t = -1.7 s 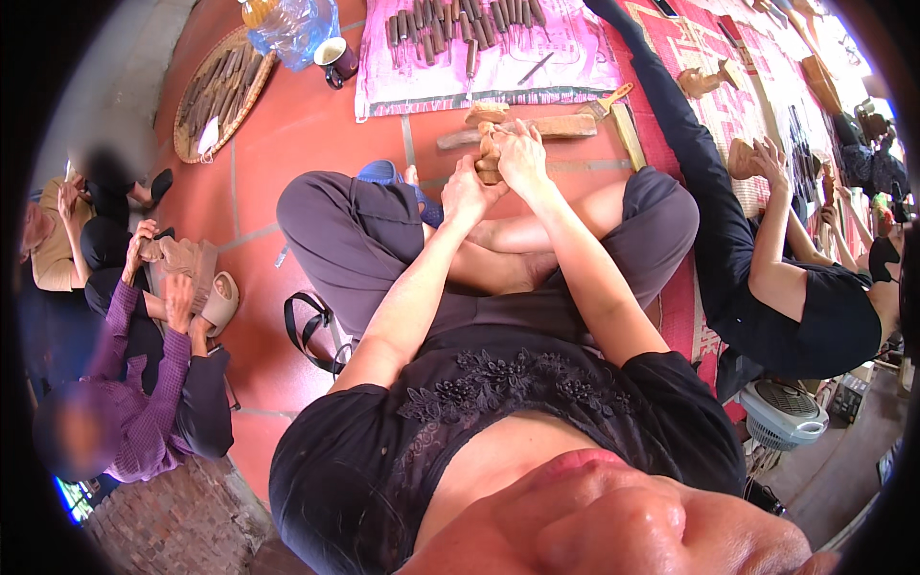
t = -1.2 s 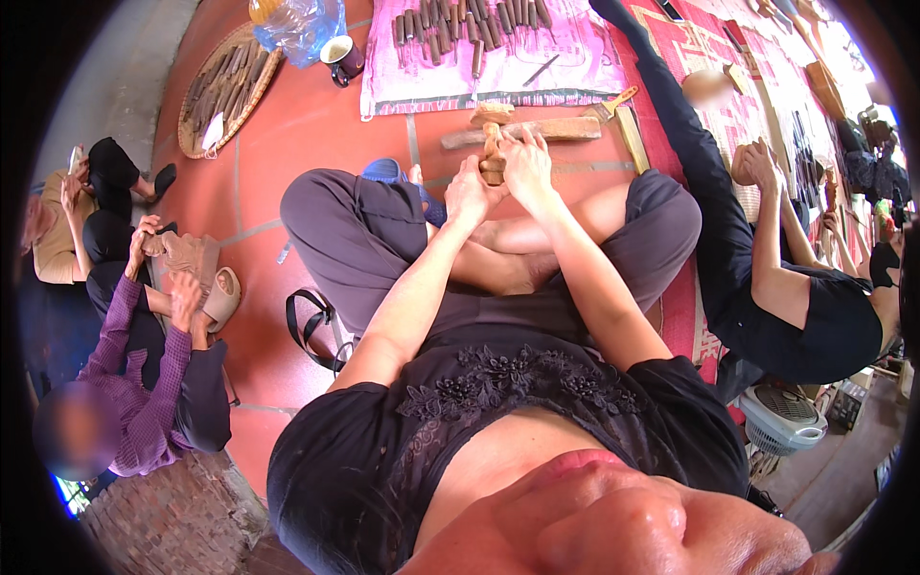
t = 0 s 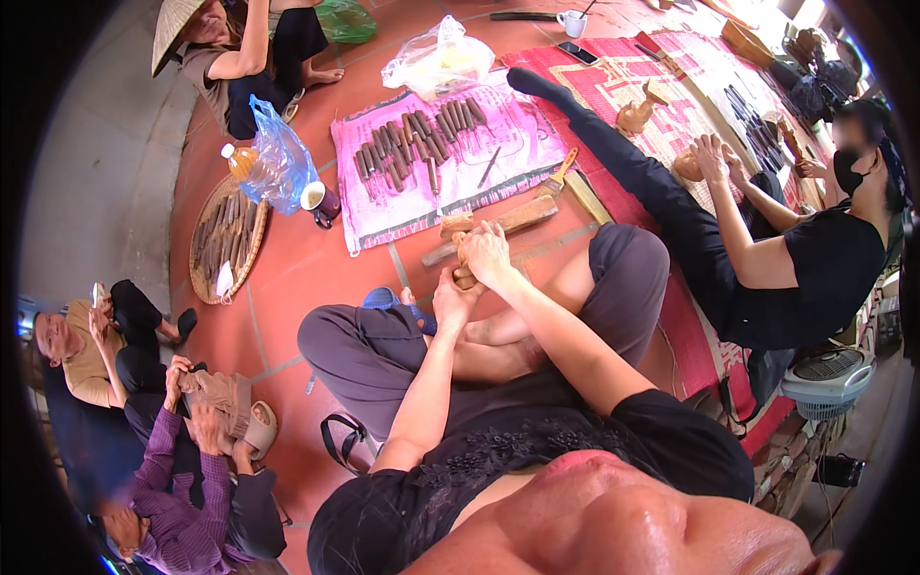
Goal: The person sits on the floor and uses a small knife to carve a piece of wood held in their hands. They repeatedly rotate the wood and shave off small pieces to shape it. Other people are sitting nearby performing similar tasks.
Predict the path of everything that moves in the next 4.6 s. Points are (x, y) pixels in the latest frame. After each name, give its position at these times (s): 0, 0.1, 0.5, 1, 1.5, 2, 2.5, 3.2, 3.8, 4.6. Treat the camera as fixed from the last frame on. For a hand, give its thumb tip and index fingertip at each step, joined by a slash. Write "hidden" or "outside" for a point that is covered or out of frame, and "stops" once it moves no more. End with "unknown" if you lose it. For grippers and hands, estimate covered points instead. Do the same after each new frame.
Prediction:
carved wooden figurine: (461, 252) (459, 252) (455, 252) (443, 251) (443, 249) (439, 255) (440, 258) (445, 252) (436, 253) (452, 261)
left hand: (487, 284)/(459, 274) (480, 283)/(458, 273) (464, 282)/(453, 268) (433, 273)/(425, 265) (439, 269)/(431, 265) (431, 262)/(425, 265) (428, 264)/(423, 268) (427, 255)/(440, 251) (410, 255)/(436, 246) (436, 256)/(438, 271)
right hand: (467, 246)/(468, 242) (467, 255)/(466, 245) (468, 254)/(465, 247) (461, 272)/(451, 260) (458, 266)/(450, 255) (454, 251)/(445, 241) (458, 265)/(449, 255) (473, 229)/(465, 230) (459, 275)/(446, 252) (466, 268)/(461, 252)

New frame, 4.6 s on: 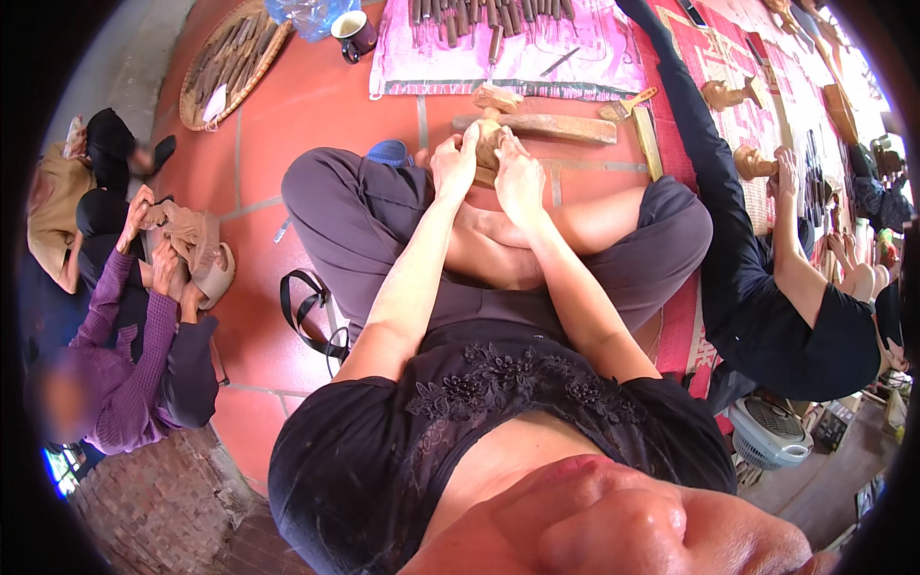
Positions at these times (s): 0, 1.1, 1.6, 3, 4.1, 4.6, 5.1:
left hand: (475, 125)/(468, 142) (507, 176)/(486, 134) (501, 177)/(480, 146) stops
right hand: (505, 150)/(505, 131) (520, 134)/(515, 124) (509, 144)/(505, 129) (511, 143)/(510, 130) (513, 134)/(511, 125) stops

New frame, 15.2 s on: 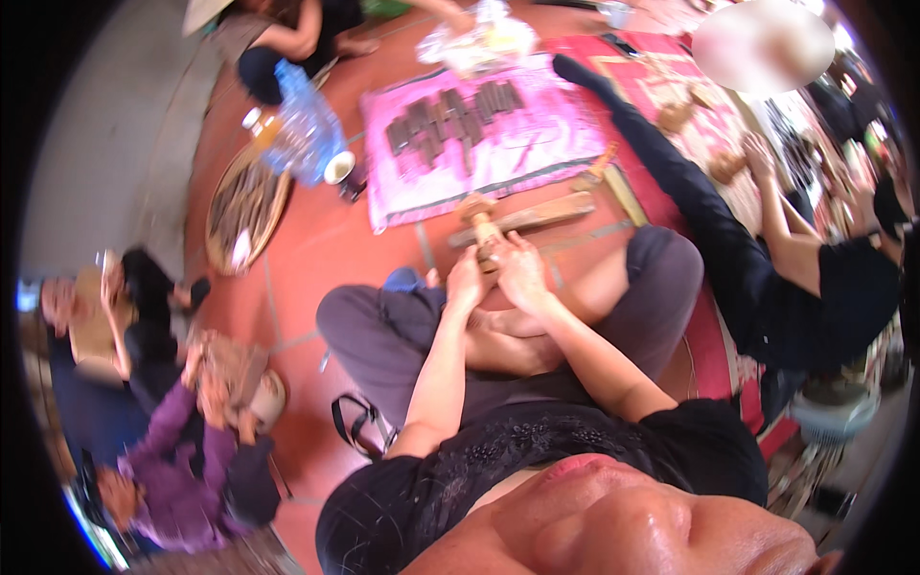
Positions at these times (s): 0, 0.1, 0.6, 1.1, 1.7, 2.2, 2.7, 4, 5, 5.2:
right hand: (500, 252)/(493, 241) (503, 244)/(495, 230) (501, 238)/(494, 226) (501, 234)/(492, 220) (502, 236)/(493, 224) (503, 241)/(494, 228) (505, 249)/(496, 236) (487, 241)/(482, 225) (504, 238)/(499, 227) (506, 250)/(499, 239)

